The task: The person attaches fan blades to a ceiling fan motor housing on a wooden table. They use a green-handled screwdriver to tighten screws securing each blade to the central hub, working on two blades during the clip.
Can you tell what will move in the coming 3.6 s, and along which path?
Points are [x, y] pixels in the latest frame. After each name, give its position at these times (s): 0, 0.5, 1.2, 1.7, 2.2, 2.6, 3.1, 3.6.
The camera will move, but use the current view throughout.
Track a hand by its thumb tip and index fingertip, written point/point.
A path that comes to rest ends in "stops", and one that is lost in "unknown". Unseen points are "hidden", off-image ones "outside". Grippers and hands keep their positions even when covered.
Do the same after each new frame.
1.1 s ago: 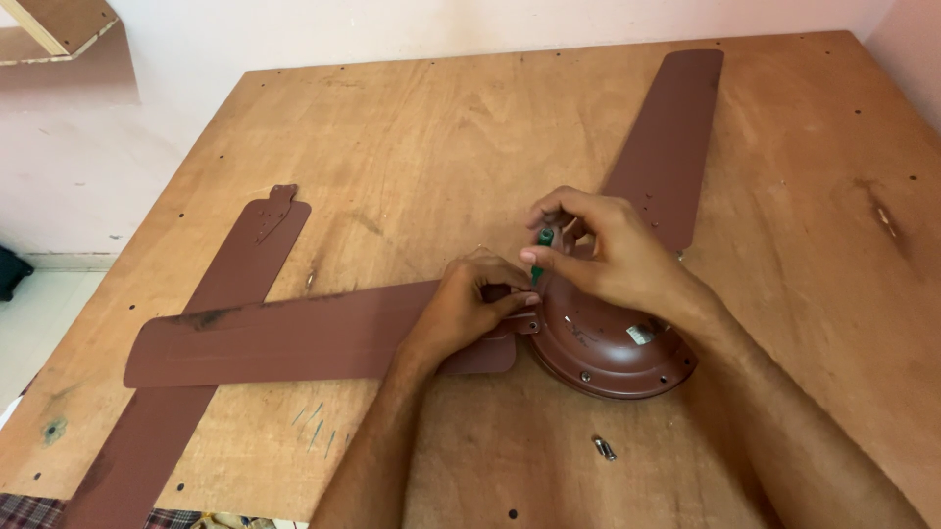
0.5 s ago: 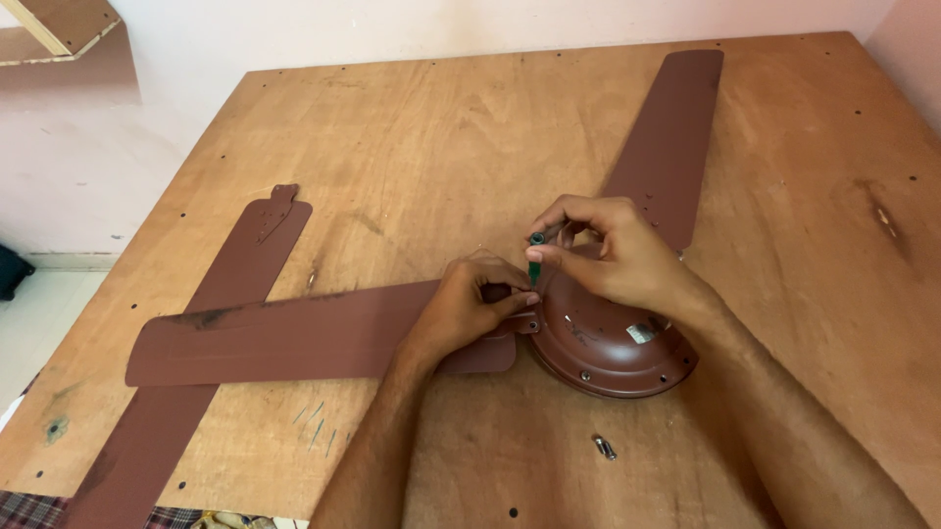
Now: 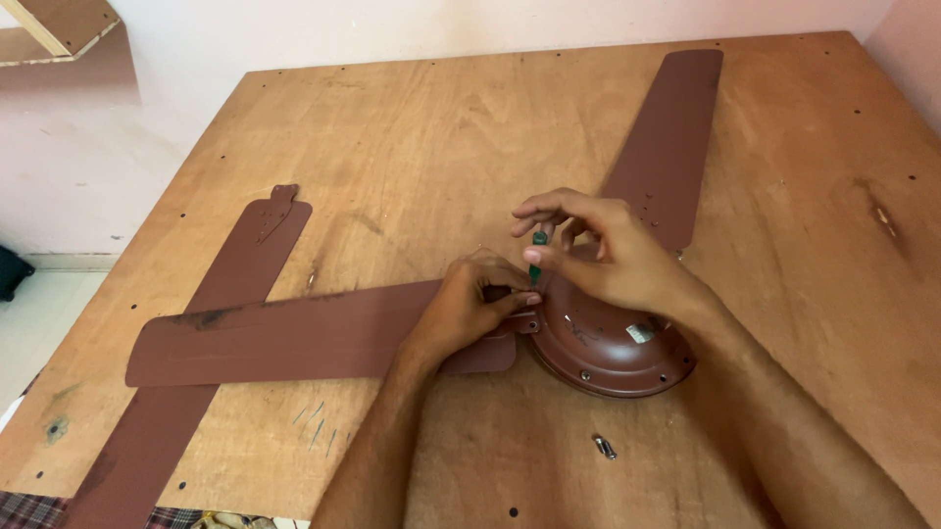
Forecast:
right hand: [530, 252]/[518, 220] [530, 251]/[550, 245] [535, 246]/[517, 228] [526, 249]/[557, 242] [539, 251]/[510, 244] [523, 257]/[557, 253] [538, 249]/[516, 243] [528, 240]/[572, 250]

